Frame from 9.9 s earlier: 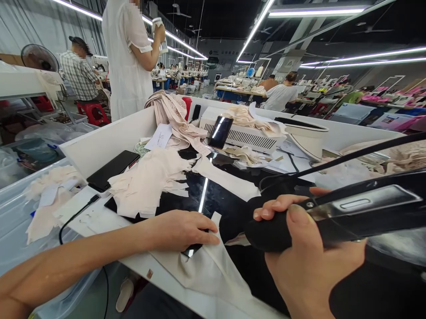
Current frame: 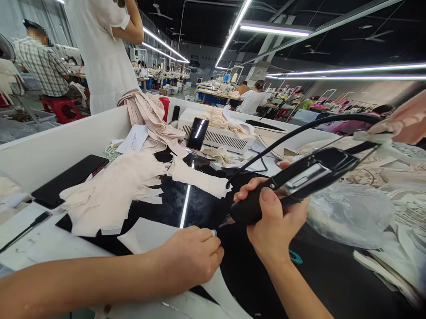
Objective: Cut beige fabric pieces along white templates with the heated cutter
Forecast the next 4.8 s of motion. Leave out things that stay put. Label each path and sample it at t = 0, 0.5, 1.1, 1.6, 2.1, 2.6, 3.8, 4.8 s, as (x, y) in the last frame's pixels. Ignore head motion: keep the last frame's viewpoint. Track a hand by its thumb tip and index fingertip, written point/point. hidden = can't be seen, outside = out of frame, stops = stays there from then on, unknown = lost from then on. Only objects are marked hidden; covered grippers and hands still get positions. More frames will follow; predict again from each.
black heated cutter: (293, 186) (302, 189) (287, 192) (288, 192) (289, 190) (296, 186) (281, 189) (286, 188)
beige fabric piece with white template: (183, 257) (180, 259) (168, 257) (168, 257) (169, 257) (174, 256) (168, 257) (168, 254)
left hand: (213, 256)/(216, 255) (211, 256)/(212, 255) (213, 254)/(213, 245) (212, 257)/(211, 243) (211, 257)/(212, 243) (211, 256)/(213, 243) (210, 257)/(211, 241) (208, 251)/(209, 240)
right hand: (254, 177)/(269, 177) (263, 185)/(273, 173) (251, 186)/(259, 185) (253, 188)/(262, 184) (252, 187)/(261, 183) (256, 181)/(268, 177) (244, 183)/(255, 181) (248, 182)/(258, 184)

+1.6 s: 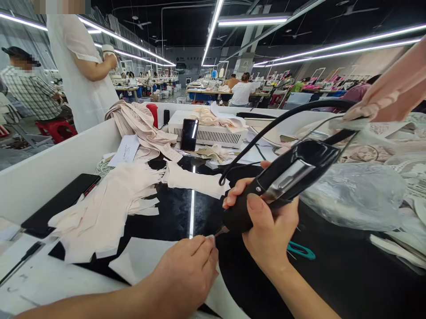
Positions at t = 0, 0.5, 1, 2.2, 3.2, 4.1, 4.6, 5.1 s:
black heated cutter: (280, 186) (280, 184) (287, 179) (272, 184) (276, 183) (354, 231) (337, 224) (331, 224)
beige fabric piece with white template: (173, 270) (175, 270) (180, 267) (174, 269) (174, 266) (164, 247) stops
left hand: (219, 264)/(217, 248) (219, 263)/(218, 247) (219, 262)/(220, 247) (218, 263)/(217, 246) (215, 257)/(216, 245) (228, 280)/(227, 279) (228, 289)/(227, 270) (222, 283)/(224, 267)
right hand: (243, 187)/(254, 181) (242, 186)/(253, 179) (246, 179)/(260, 171) (234, 183)/(247, 178) (237, 182)/(251, 180) (294, 224)/(291, 200) (282, 222)/(285, 201) (277, 217)/(283, 199)

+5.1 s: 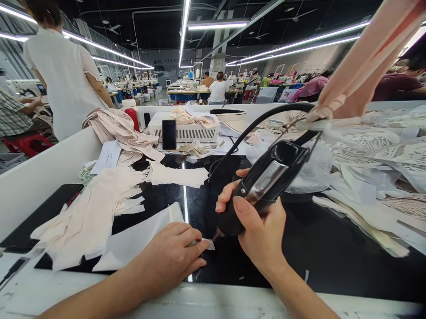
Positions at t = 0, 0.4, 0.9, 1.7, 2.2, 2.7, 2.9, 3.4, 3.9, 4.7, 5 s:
black heated cutter: (263, 186) (263, 185) (264, 187) (267, 195) (289, 195) (292, 193) (292, 195) (281, 184) (269, 181) (277, 184) (287, 192)
beige fabric piece with white template: (153, 237) (152, 237) (152, 237) (152, 237) (157, 233) (160, 234) (161, 236) (163, 237) (164, 237) (161, 236) (159, 237)
left hand: (207, 259)/(208, 246) (208, 260)/(209, 248) (206, 261)/(208, 248) (203, 257)/(206, 249) (198, 239)/(200, 245) (199, 243)/(202, 247) stops
right hand: (229, 189)/(240, 176) (224, 187)/(238, 175) (226, 189)/(240, 177) (231, 198)/(241, 184) (242, 198)/(249, 184) (246, 199)/(255, 185) (248, 202)/(256, 186) (241, 188)/(250, 174) (224, 186)/(237, 175) (237, 185)/(249, 177) (245, 196)/(252, 182)

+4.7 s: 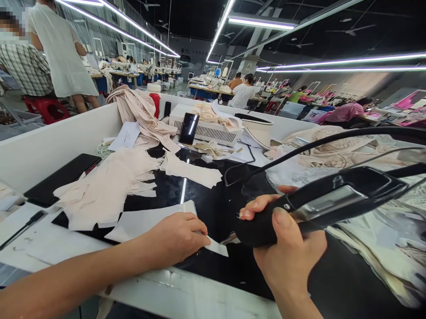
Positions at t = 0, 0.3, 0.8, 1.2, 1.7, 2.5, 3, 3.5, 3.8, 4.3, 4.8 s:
black heated cutter: (316, 206) (334, 218) (305, 217) (292, 215) (290, 214) (309, 219) (299, 217) (301, 207) (291, 205) (284, 207) (280, 204)
beige fabric piece with white template: (164, 223) (162, 223) (159, 223) (159, 223) (159, 221) (160, 220) (160, 220) (175, 226) (175, 251) stops
left hand: (201, 240)/(204, 246) (202, 239)/(203, 246) (199, 236)/(205, 244) (199, 235)/(205, 242) (199, 238)/(205, 242) (197, 237)/(202, 242) (196, 232)/(203, 235) (172, 224)/(178, 231) (179, 231)/(185, 241) (195, 248)/(206, 232) (195, 248)/(204, 233)
right hand: (268, 196)/(280, 190) (283, 210)/(286, 197) (258, 208)/(268, 198) (245, 205)/(261, 197) (245, 204)/(258, 201) (256, 208)/(272, 203) (254, 206)/(272, 202) (262, 195)/(271, 198) (257, 196)/(267, 194) (250, 196)/(259, 193) (243, 196)/(255, 189)

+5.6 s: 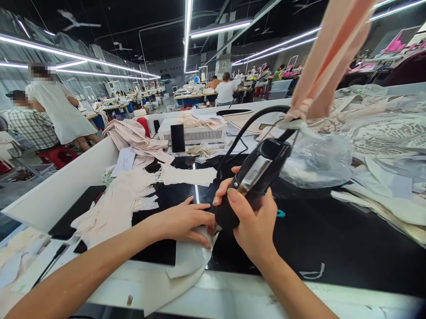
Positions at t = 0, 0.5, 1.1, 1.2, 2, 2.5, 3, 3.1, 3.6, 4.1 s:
black heated cutter: (253, 182) (259, 183) (258, 183) (257, 183) (260, 176) (256, 177) (248, 183) (247, 183) (249, 185) (270, 176)
left hand: (211, 249)/(209, 239) (215, 249)/(205, 240) (210, 247)/(203, 239) (209, 246)/(205, 238) (214, 245)/(212, 239) (213, 247)/(211, 238) (208, 247)/(210, 237) (207, 247)/(211, 236) (202, 242)/(207, 230) (187, 242)/(195, 246)
right hand: (220, 183)/(232, 174) (226, 185)/(241, 173) (225, 185)/(240, 174) (225, 184)/(240, 174) (229, 177)/(245, 169) (224, 178)/(239, 170) (217, 185)/(230, 177) (217, 185)/(229, 178) (218, 186)/(226, 181) (236, 174)/(246, 168)

